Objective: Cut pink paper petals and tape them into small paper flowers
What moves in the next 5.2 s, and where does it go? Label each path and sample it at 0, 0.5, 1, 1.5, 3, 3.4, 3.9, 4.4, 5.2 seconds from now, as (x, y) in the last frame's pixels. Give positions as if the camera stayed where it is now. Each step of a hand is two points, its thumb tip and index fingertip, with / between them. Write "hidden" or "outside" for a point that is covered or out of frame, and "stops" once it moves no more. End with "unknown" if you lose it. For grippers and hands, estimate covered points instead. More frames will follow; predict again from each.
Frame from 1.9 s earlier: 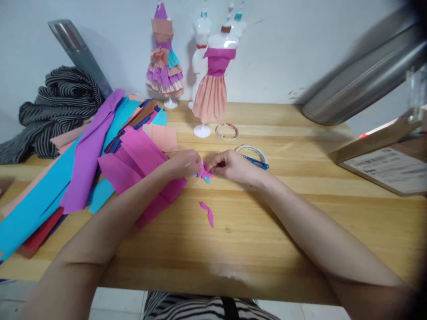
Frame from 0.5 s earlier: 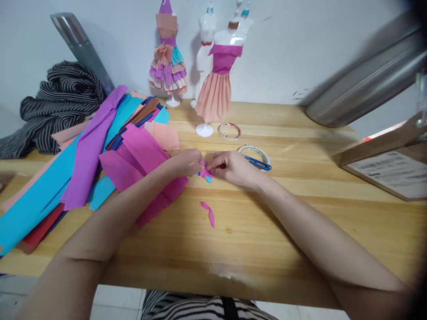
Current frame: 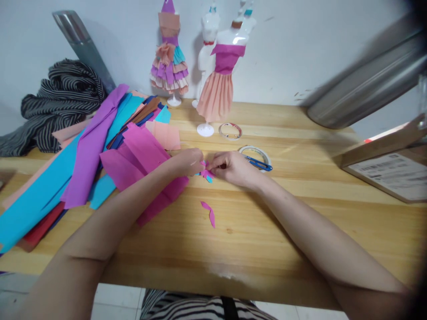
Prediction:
left hand: (200, 166)/(194, 175) (201, 167)/(195, 175) (203, 154)/(193, 163) (196, 165)/(201, 171) (202, 146)/(202, 154) (190, 163)/(192, 165) (194, 166)/(195, 168) (190, 166)/(197, 174) (202, 158)/(199, 165)
right hand: (214, 170)/(206, 176) (213, 172)/(207, 178) (212, 171)/(208, 176) (213, 172)/(207, 178) (213, 174)/(202, 178) (212, 170)/(203, 173) (213, 172)/(203, 173) (212, 173)/(204, 174) (209, 202)/(212, 206)

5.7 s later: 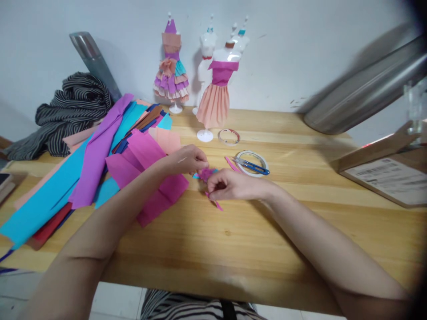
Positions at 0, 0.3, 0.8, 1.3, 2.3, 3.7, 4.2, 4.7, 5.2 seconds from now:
pink paper petal pair: (213, 200) (226, 157) (223, 159) (222, 158) (219, 161) (222, 158) (222, 157) (221, 159) (226, 184)
left hand: (205, 167)/(203, 172) (219, 167)/(221, 168) (222, 163)/(215, 165) (219, 163)/(215, 165) (224, 169)/(214, 169) (217, 162)/(213, 166) (219, 159)/(215, 167) (223, 151)/(218, 167) (213, 159)/(215, 161)
right hand: (209, 198)/(218, 199) (227, 153)/(230, 156) (225, 154)/(226, 154) (222, 156)/(224, 154) (220, 162)/(224, 162) (217, 164)/(220, 163) (220, 161)/(224, 163) (219, 159)/(221, 164) (225, 192)/(228, 193)

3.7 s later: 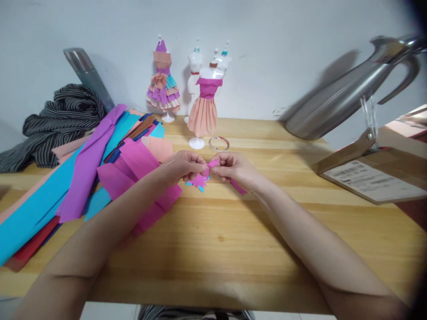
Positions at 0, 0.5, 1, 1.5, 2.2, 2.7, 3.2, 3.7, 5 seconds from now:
blue thread snips: hidden hidden hidden hidden hidden hidden (235, 167) (215, 178) (194, 186)
pink paper petal pair: (212, 164) (212, 164) (212, 166) (217, 190) (221, 211) (211, 215) stops
pink paper petal pair: hidden (206, 171) (203, 169) (206, 168) (204, 169) (204, 167) (204, 163) (203, 163) (198, 159)
left hand: (208, 169)/(204, 173) (209, 166)/(206, 174) (212, 158)/(209, 173) (205, 166)/(206, 168) (200, 169)/(205, 172) (201, 165)/(206, 168) (200, 162)/(205, 164) (199, 162)/(203, 166) (192, 157)/(198, 160)
right hand: (208, 171)/(210, 169) (211, 168)/(214, 169) (210, 166)/(212, 171) (216, 197)/(219, 198) (222, 205)/(216, 205) (232, 181)/(238, 181) (240, 173)/(242, 174) (219, 184)/(218, 187) (198, 183)/(200, 202)

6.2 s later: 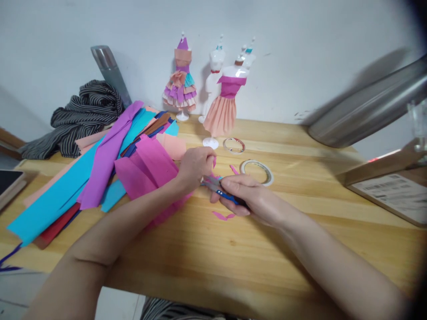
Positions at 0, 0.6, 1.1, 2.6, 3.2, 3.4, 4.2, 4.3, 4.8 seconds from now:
blue thread snips: (222, 192) (265, 146) (248, 155) (250, 159) (247, 159) (244, 161) (242, 162) (245, 164) (247, 167)
pink paper petal pair: (214, 162) (227, 172) (235, 192) (234, 201) stops
left hand: (209, 158)/(216, 161) (222, 171)/(228, 173) (230, 193)/(236, 196) (236, 197)/(238, 202) (230, 152)/(227, 161) (230, 155)/(226, 162) (227, 160)/(223, 164) (229, 161)/(225, 165) (225, 164)/(222, 169)
right hand: (219, 181)/(216, 201) (249, 156)/(250, 157) (237, 167)/(242, 166) (241, 171)/(248, 173) (243, 164)/(248, 170) (243, 165)/(244, 171) (240, 165)/(239, 173) (239, 166)/(239, 176) (236, 170)/(235, 177)

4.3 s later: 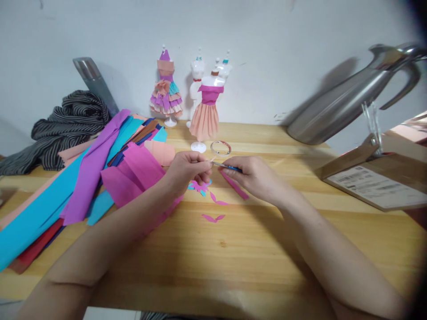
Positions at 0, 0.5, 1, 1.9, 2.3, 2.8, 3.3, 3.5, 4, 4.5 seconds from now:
blue thread snips: (228, 167) (230, 170) (230, 166) (217, 162) (216, 163) (219, 160) (231, 161) (229, 163) (225, 165) (224, 168)
left hand: (212, 165)/(209, 169) (209, 168)/(206, 173) (207, 160)/(203, 165) (210, 162)/(209, 167) (210, 164)/(207, 168) (210, 163)/(207, 168) (213, 168)/(213, 173) (213, 171)/(214, 174) (213, 174)/(217, 177) (205, 177)/(207, 175)
right hand: (223, 169)/(224, 178) (220, 173)/(220, 180) (221, 171)/(227, 180) (220, 165)/(221, 176) (218, 166)/(223, 177) (220, 163)/(222, 175) (220, 166)/(220, 169) (221, 168)/(222, 173) (222, 174)/(229, 177) (216, 176)/(220, 178)

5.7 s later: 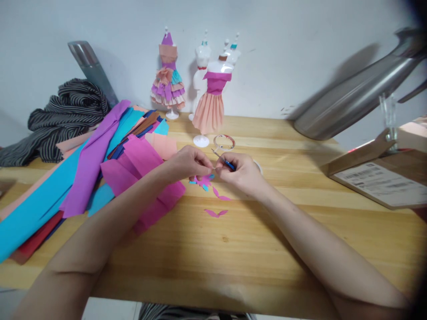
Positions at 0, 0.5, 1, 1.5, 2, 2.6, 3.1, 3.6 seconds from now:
blue thread snips: (226, 162) (225, 162) (223, 164) (228, 152) (220, 159) (220, 159) (220, 158) hidden
left hand: (211, 172)/(211, 173) (212, 172)/(209, 172) (206, 171)/(206, 173) (195, 175)/(195, 179) (203, 172)/(195, 178) (206, 172)/(197, 177) (198, 172)/(196, 178) (201, 173)/(195, 178)
right hand: (217, 171)/(222, 173) (218, 171)/(221, 174) (218, 171)/(219, 176) (221, 162)/(219, 165) (213, 167)/(215, 171) stops

